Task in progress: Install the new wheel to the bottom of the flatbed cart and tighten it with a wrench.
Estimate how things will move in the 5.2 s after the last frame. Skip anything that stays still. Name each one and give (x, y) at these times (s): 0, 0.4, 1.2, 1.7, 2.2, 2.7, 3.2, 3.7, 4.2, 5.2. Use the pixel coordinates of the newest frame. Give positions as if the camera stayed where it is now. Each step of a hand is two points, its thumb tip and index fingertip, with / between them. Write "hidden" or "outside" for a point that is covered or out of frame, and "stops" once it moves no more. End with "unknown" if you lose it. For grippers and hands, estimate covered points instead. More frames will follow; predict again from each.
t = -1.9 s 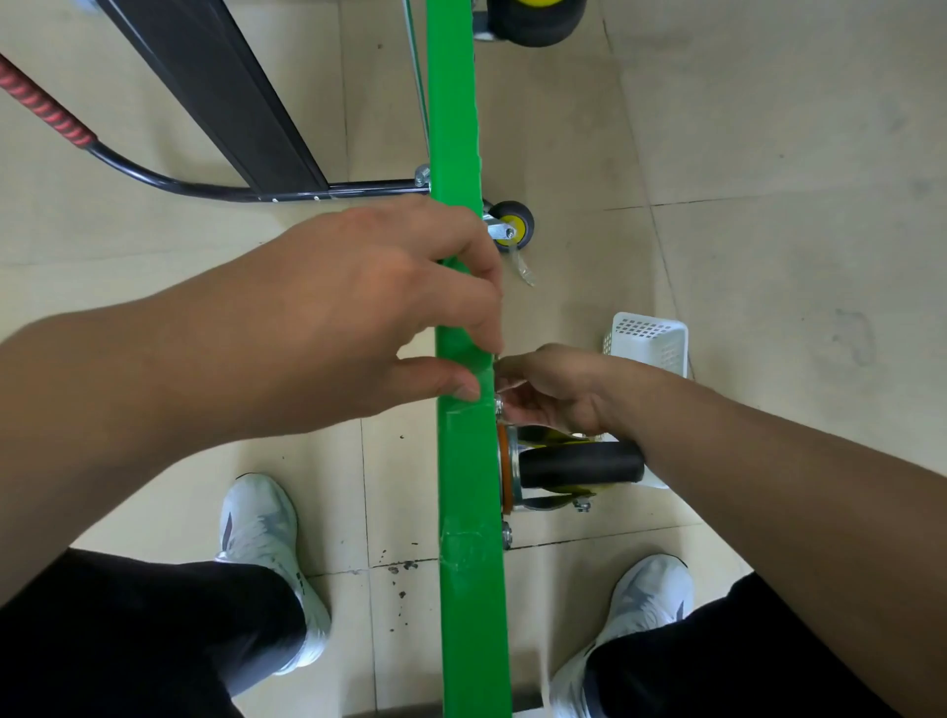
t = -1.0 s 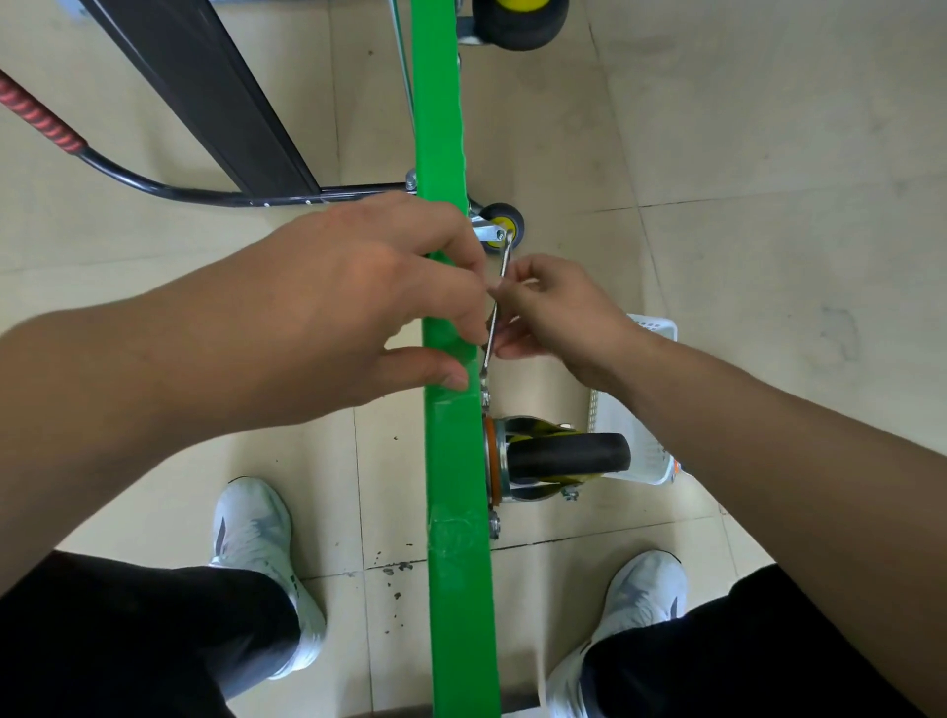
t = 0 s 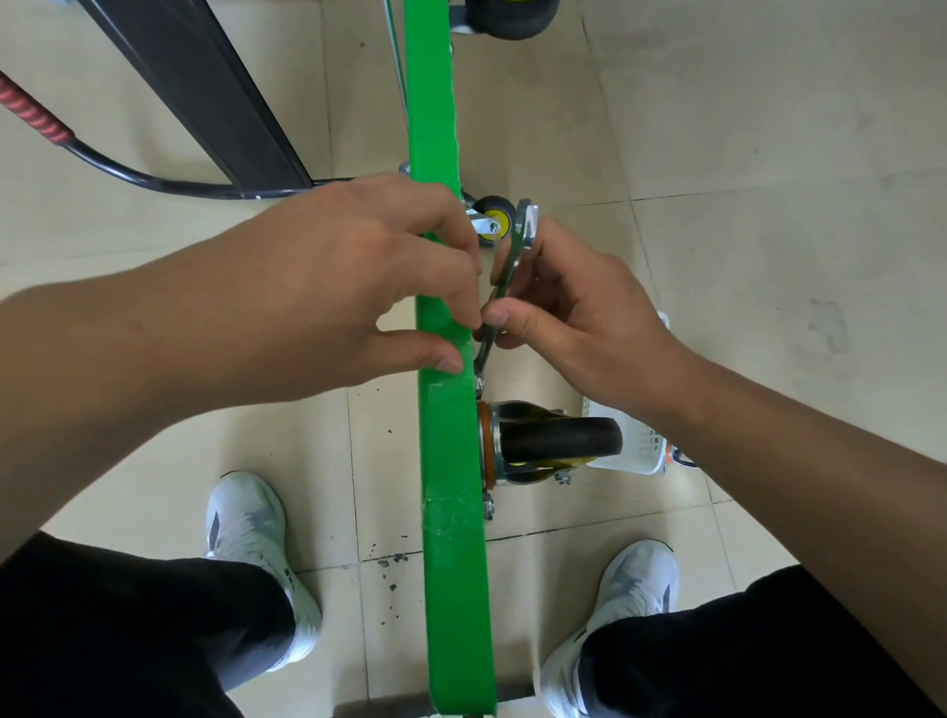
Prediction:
silver combination wrench: (503, 289) (498, 282) (488, 284) (486, 289) (484, 285) (489, 286) (493, 288) (498, 290) (497, 281) (502, 291)
green flatbed cart: (445, 343) (447, 340) (445, 329) (445, 322) (445, 326) (446, 332) stops
left hand: (459, 359)/(468, 324) (459, 363)/(468, 322) (454, 353)/(453, 313) (450, 351)/(453, 311) (453, 356)/(456, 319) (454, 353)/(456, 318) (450, 344)/(453, 315) (452, 348)/(458, 319) stops
right hand: (485, 300)/(503, 272) (484, 295)/(509, 290) (473, 302)/(499, 294) (478, 277)/(486, 288) (473, 283)/(478, 299) (465, 318)/(467, 337) (469, 375)/(468, 387) (488, 269)/(495, 290) (482, 289)/(500, 274) (493, 298)/(513, 287)

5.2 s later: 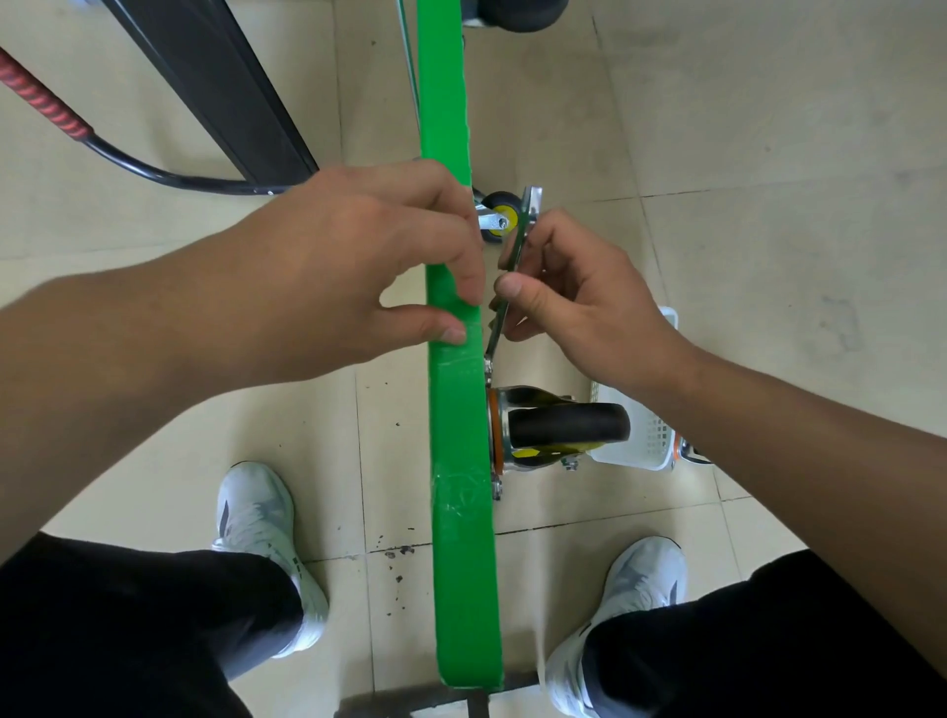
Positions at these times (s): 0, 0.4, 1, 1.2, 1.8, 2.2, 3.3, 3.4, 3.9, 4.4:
silver combination wrench: (511, 277) (494, 267) (487, 303) (487, 308) (487, 325) (486, 335) (500, 237) (504, 240) (524, 272) (508, 299)
right hand: (501, 284)/(522, 272) (486, 266)/(497, 268) (476, 280)/(478, 303) (471, 295)/(472, 316) (473, 354)/(472, 363) (476, 336)/(477, 348) (493, 230)/(506, 233) (499, 235)/(507, 236) (512, 279)/(529, 267) (489, 321)/(503, 298)

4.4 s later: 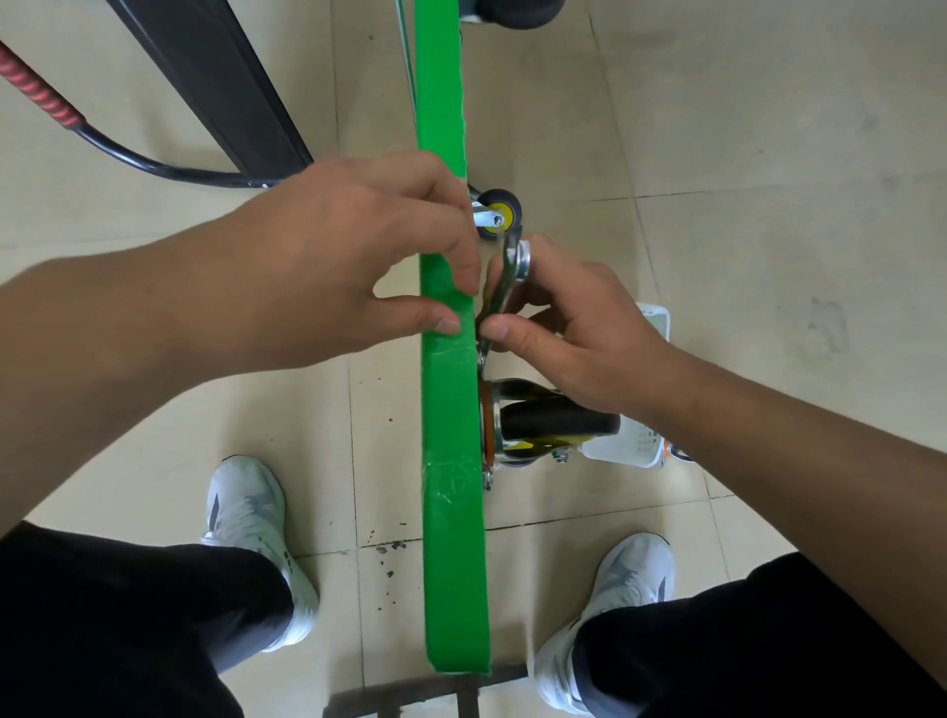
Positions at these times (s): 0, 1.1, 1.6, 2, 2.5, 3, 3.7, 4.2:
silver combination wrench: (503, 292) (483, 278) hidden hidden hidden hidden (496, 336) (501, 293)
right hand: (484, 312)/(498, 290) (472, 261)/(472, 283) (470, 299)/(469, 319) (472, 339)/(472, 350) (471, 370)/(474, 397) (474, 364)/(473, 384) (490, 324)/(498, 339) (493, 259)/(495, 272)

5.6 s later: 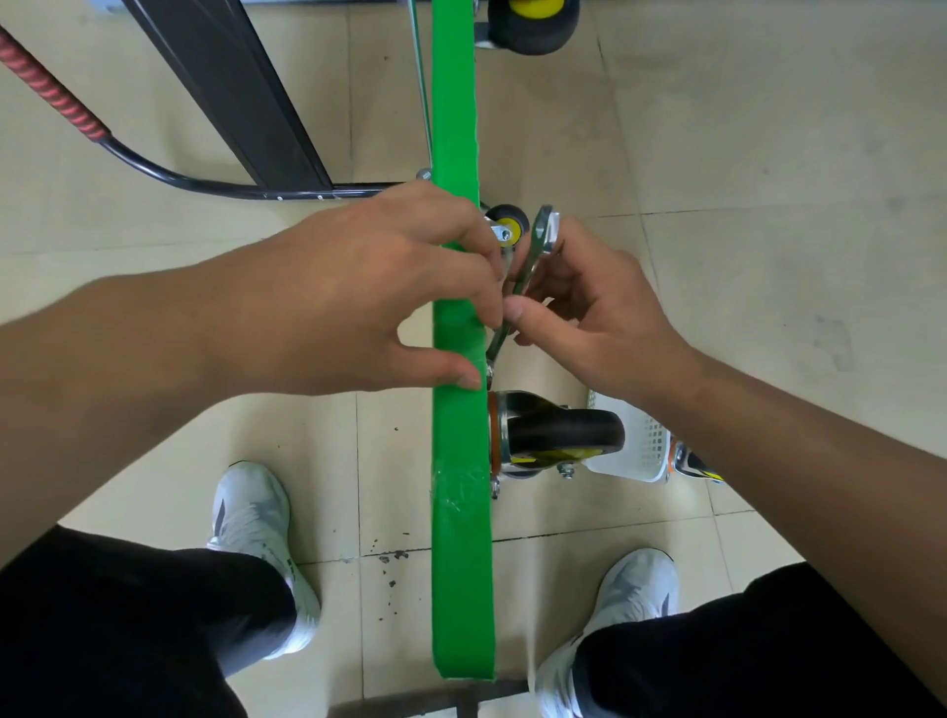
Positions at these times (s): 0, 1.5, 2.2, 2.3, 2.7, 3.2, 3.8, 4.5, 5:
silver combination wrench: (519, 287) (512, 275) (500, 277) (500, 277) (509, 268) (504, 280) (496, 281) (492, 306) (488, 335)
left hand: (484, 375)/(493, 325) (480, 372)/(490, 322) (477, 371)/(487, 318) (478, 370)/(489, 317) (477, 366)/(488, 316) (477, 363)/(487, 317) (481, 366)/(491, 319) (478, 355)/(487, 318) (479, 341)/(487, 315)
right hand: (503, 300)/(520, 276) (499, 281)/(514, 288) (490, 298)/(509, 287) (490, 295)/(507, 283) (501, 274)/(513, 271) (499, 281)/(509, 291) (488, 273)/(492, 291) (481, 297)/(477, 312) (481, 323)/(485, 344)

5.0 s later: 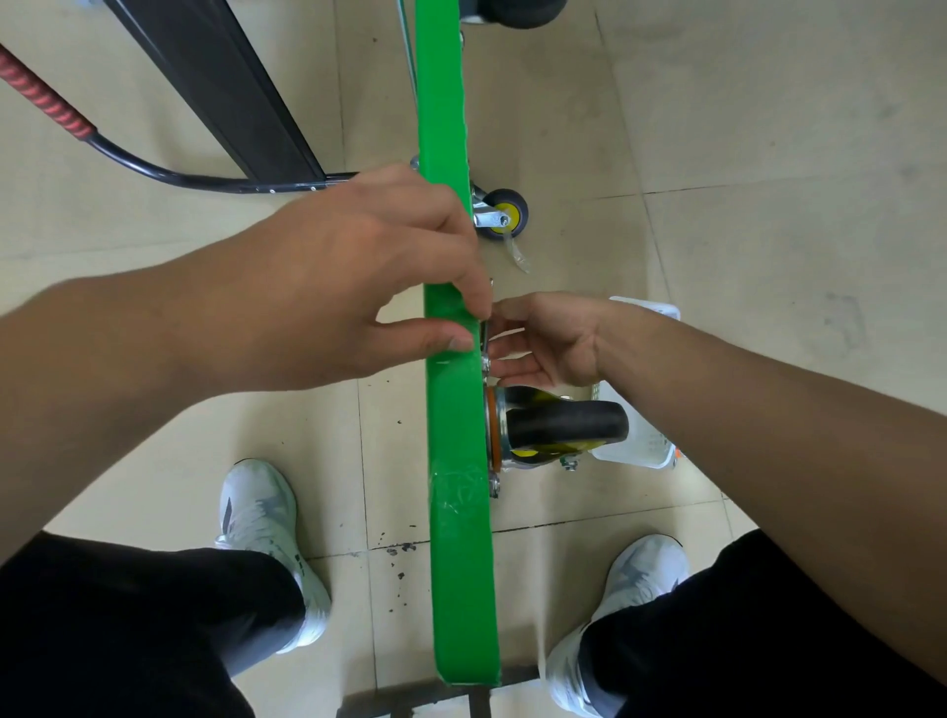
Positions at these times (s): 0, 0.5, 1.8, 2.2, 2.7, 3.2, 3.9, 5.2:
silver combination wrench: (487, 326) (488, 331) (510, 273) (491, 279) (487, 259) (483, 284) hidden (512, 251)
left hand: (473, 335)/(481, 307) (471, 333)/(483, 307) (461, 349)/(481, 307) (458, 359)/(486, 314) stops
right hand: (479, 313)/(483, 335) (481, 337)/(483, 353) (505, 277)/(516, 263) (474, 306)/(493, 284) (481, 267)/(491, 268) (476, 275)/(477, 287) (479, 335)/(466, 335) (509, 236)/(507, 230)

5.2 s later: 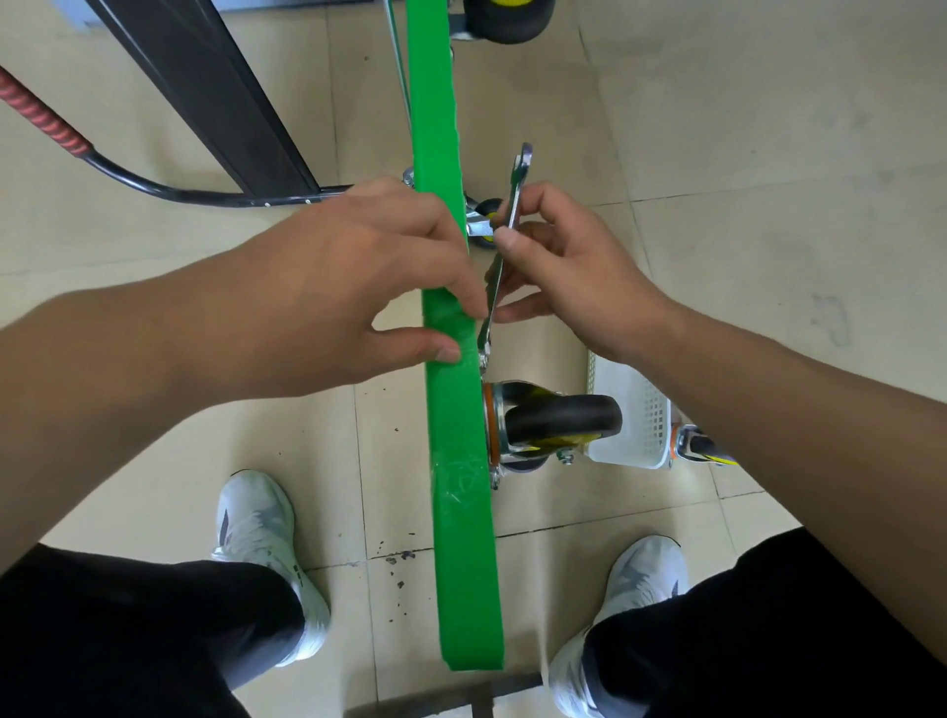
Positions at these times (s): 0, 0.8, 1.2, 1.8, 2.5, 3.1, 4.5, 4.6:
silver combination wrench: (503, 252) (505, 286) (486, 276) (480, 261) (479, 269) (474, 300) (497, 246) (505, 245)
right hand: (500, 236)/(499, 232) (489, 301)/(501, 284) (477, 291)/(493, 284) (472, 267)/(487, 280) (467, 258)/(473, 278) (463, 280)/(457, 294) (491, 225)/(492, 242) (502, 222)/(507, 241)

